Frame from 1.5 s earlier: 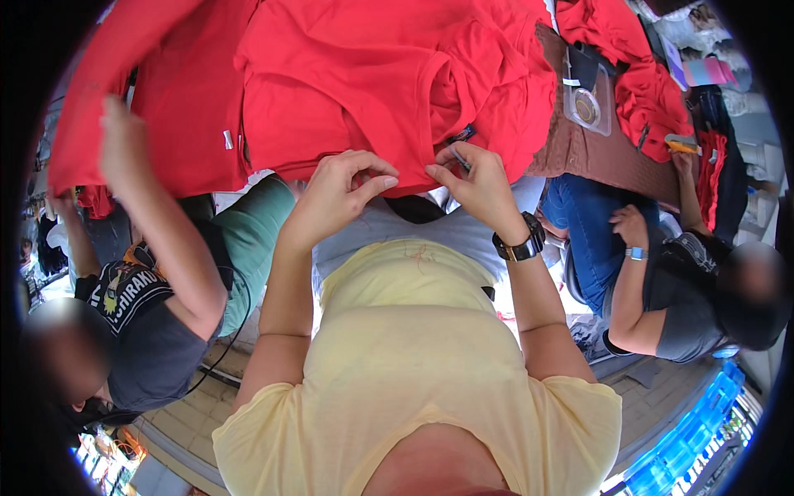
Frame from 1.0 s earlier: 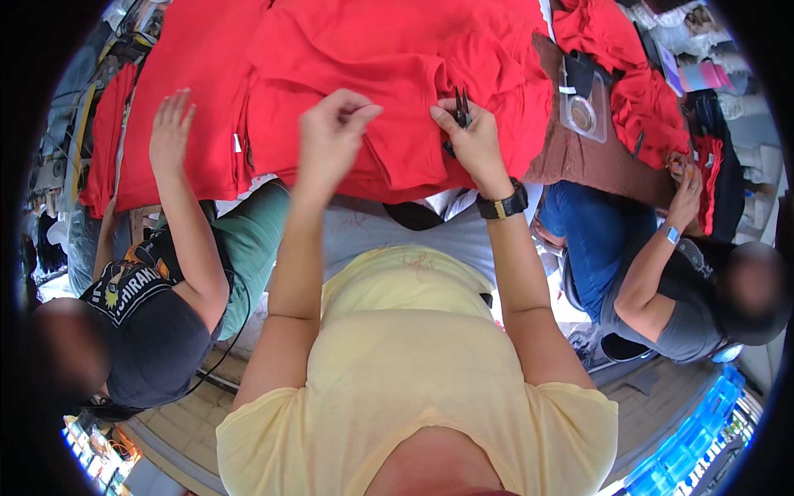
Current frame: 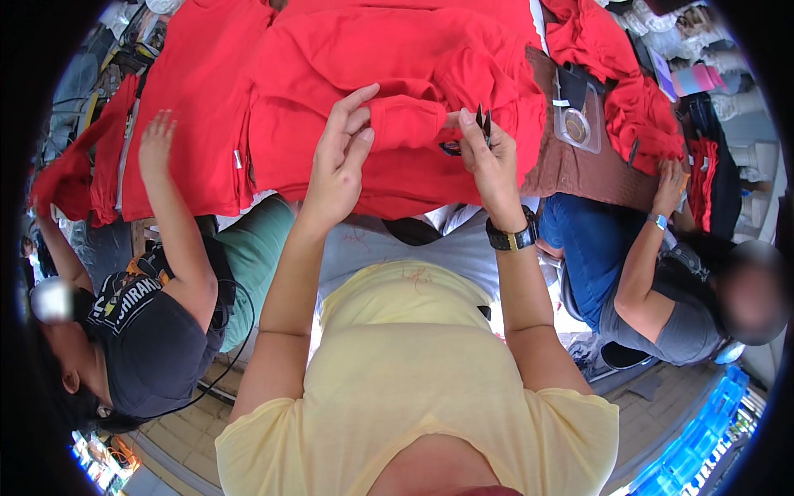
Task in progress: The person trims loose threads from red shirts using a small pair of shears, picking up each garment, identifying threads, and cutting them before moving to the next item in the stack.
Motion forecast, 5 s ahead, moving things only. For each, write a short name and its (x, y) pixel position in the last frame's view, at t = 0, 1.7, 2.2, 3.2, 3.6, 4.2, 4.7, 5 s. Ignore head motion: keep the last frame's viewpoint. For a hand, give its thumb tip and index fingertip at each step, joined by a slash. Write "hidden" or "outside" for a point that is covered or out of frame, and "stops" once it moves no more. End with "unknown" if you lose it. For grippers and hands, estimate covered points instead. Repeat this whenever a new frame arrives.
small black thread snips: (484, 126) (507, 108) (508, 112) (508, 113) (510, 116) (498, 187) (527, 110) (506, 86)
red long-sleeved shirt: (397, 102) (398, 88) (397, 86) (395, 81) (392, 87) (413, 94) stops
left hand: (372, 132)/(373, 89) (385, 62)/(379, 58) (310, 53)/(298, 43) (287, 53)/(279, 48) (389, 223)/(403, 210) (391, 127)/(393, 116) (462, 103)/(462, 81) (412, 53)/(411, 56)
right hand: (466, 113)/(444, 120) (490, 102)/(501, 92) (491, 105)/(502, 95) (491, 104)/(503, 95) (491, 107)/(502, 96) (477, 170)/(475, 152) (517, 103)/(516, 82) (487, 78)/(489, 59)

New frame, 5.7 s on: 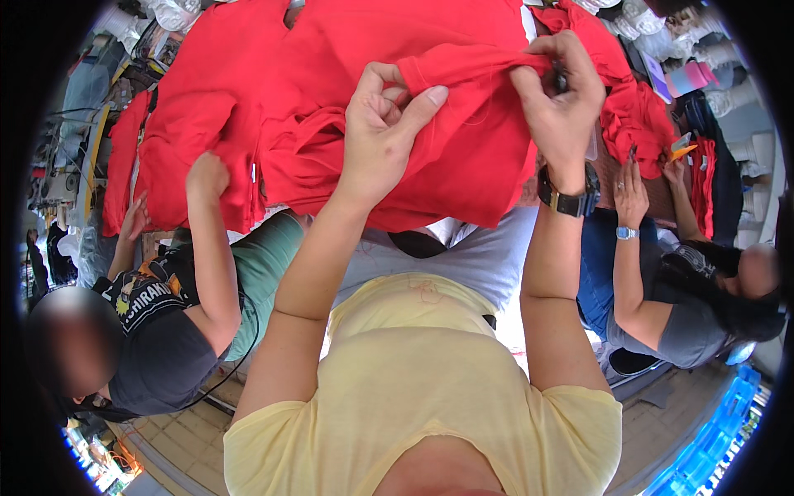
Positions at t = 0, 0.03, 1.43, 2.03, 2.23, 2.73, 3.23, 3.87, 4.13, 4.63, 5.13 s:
small black thread snips: (558, 79) (548, 79) (474, 173) (463, 164) (485, 165) (492, 150) (483, 148) (459, 163) (449, 170) (456, 172) (484, 163)
red long-sleeved shirt: (422, 130) (425, 131) (419, 106) (418, 107) (419, 106) (417, 103) (414, 102) stops
left hand: (437, 86)/(424, 71) (437, 93)/(419, 73) (441, 141)/(439, 137) (447, 151)/(445, 152) (446, 175)/(442, 155) (449, 150)/(439, 123) (448, 138)/(443, 129) (429, 139)/(430, 138) (433, 144)/(434, 145) (442, 150)/(441, 155) (434, 146)/(434, 141)
right hand: (522, 67)/(527, 48) (514, 70)/(520, 50) (471, 153)/(456, 171) (465, 137)/(457, 173) (485, 139)/(477, 173) (473, 132)/(476, 123) (461, 129)/(466, 131) (470, 143)/(455, 164) (458, 150)/(440, 183) (456, 143)/(448, 177) (459, 147)/(463, 140)

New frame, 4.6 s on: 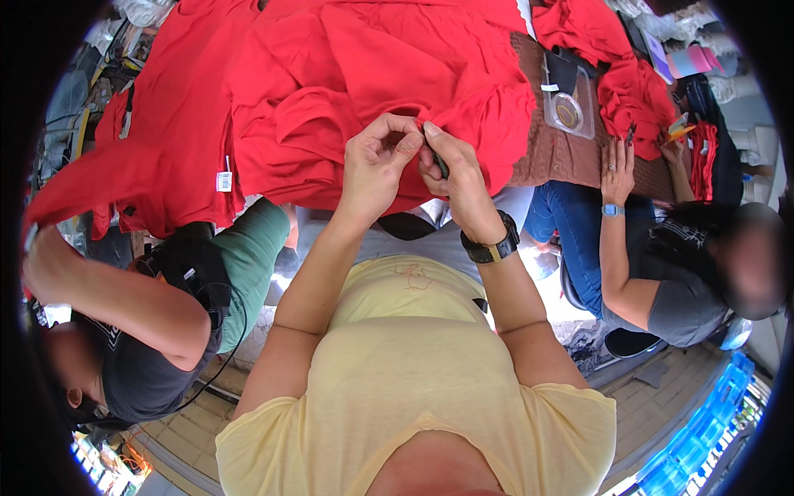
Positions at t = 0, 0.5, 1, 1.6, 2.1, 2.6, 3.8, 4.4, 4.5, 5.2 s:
small black thread snips: (437, 156) (468, 145) (426, 150) (426, 147) (432, 159) hidden (426, 149) (439, 152) (475, 161) (443, 140)
left hand: (420, 133)/(420, 138) (412, 128)/(413, 123) (409, 126)/(408, 127) (410, 133)/(409, 131) (401, 122)/(401, 117) (414, 130)/(411, 130) (409, 126)/(410, 126) (404, 141)/(404, 137) (401, 177)/(404, 169) (385, 143)/(392, 120)
right hand: (436, 124)/(429, 162) (440, 129)/(445, 121) (437, 140)/(428, 175) (431, 133)/(426, 172) (438, 138)/(423, 174) (425, 129)/(422, 168) (431, 126)/(415, 152) (447, 124)/(429, 161) (477, 129)/(454, 160) (411, 130)/(445, 129)

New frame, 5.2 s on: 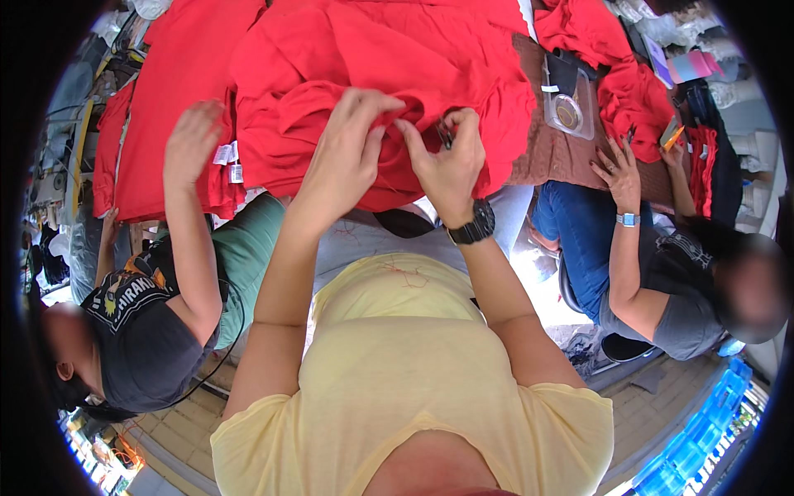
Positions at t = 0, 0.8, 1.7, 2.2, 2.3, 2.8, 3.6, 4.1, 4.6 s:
small black thread snips: (445, 136) (466, 141) (473, 127) (448, 162) (436, 154) (440, 144) (510, 64) (413, 145) (421, 141)
red long-sleeved shirt: (387, 87) (389, 94) (389, 79) (394, 82) (396, 80) (396, 78) (375, 92) stops
left hand: (388, 137)/(396, 115) (406, 96)/(401, 71) (427, 101)/(425, 101) (420, 99)/(424, 107) (420, 102)/(423, 110) (422, 106)/(425, 116) (338, 125)/(338, 119) (375, 159)/(360, 154) (381, 156)/(370, 155)
right hand: (414, 125)/(448, 125) (441, 123)/(461, 117) (446, 114)/(441, 112) (460, 128)/(431, 156) (450, 132)/(422, 160) (444, 123)/(426, 147) (474, 60)/(482, 59) (414, 158)/(407, 136) (413, 155)/(410, 133)

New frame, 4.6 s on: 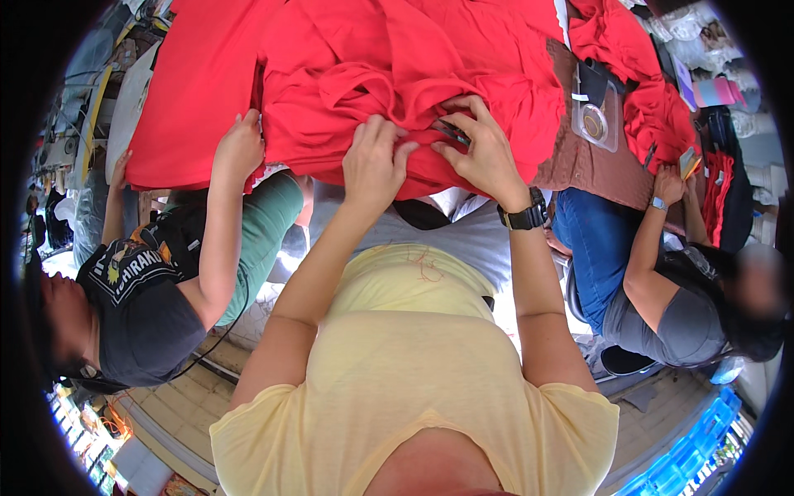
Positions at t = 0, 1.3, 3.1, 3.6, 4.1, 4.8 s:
small black thread snips: (452, 131) (513, 115) (603, 88) (533, 79) (406, 52) outside
red long-sleeved shirt: (409, 82) (418, 72) (433, 40) (398, 51) (385, 69) (393, 51)
left hand: (410, 142)/(399, 140) (427, 194)/(420, 185) (289, 51)/(284, 23) (292, 85)/(273, 66) (291, 80)/(283, 53) (297, 17)/outside
right hand: (442, 144)/(441, 123) (481, 112)/(491, 116) (571, 62)/(584, 69) (480, 53)/(495, 48) (370, 62)/(383, 50) outside

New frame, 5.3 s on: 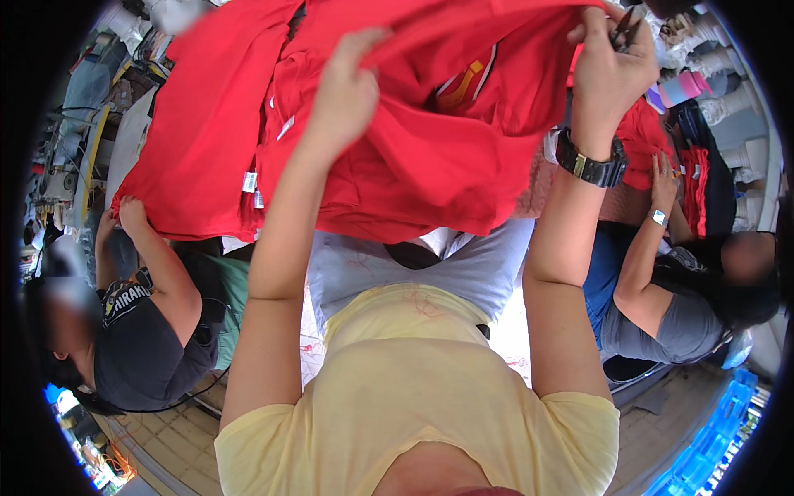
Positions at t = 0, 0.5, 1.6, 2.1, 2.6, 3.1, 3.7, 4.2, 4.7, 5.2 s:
small black thread snips: (622, 31) (547, 144) (524, 148) (524, 164) (519, 164) (521, 161) (514, 171) (515, 174) (478, 186) (485, 193)
red long-sleeved shirt: (428, 99) (410, 130) stops
left hand: (363, 78)/(386, 33) (412, 176)/(422, 150) (436, 128)/(438, 102) (441, 173)/(440, 172) (454, 140)/(452, 133) (462, 162)/(460, 157) (469, 160)/(471, 149) (464, 159)/(463, 157) stops
right hand: (587, 9)/(589, 3) (523, 129)/(529, 124) (499, 137)/(502, 143) (501, 152)/(502, 156) (496, 154)/(498, 156) (497, 153)/(496, 157) (488, 161)/(485, 161) (505, 158)/(484, 164) (486, 166)/(469, 194) (483, 166)/(478, 192)

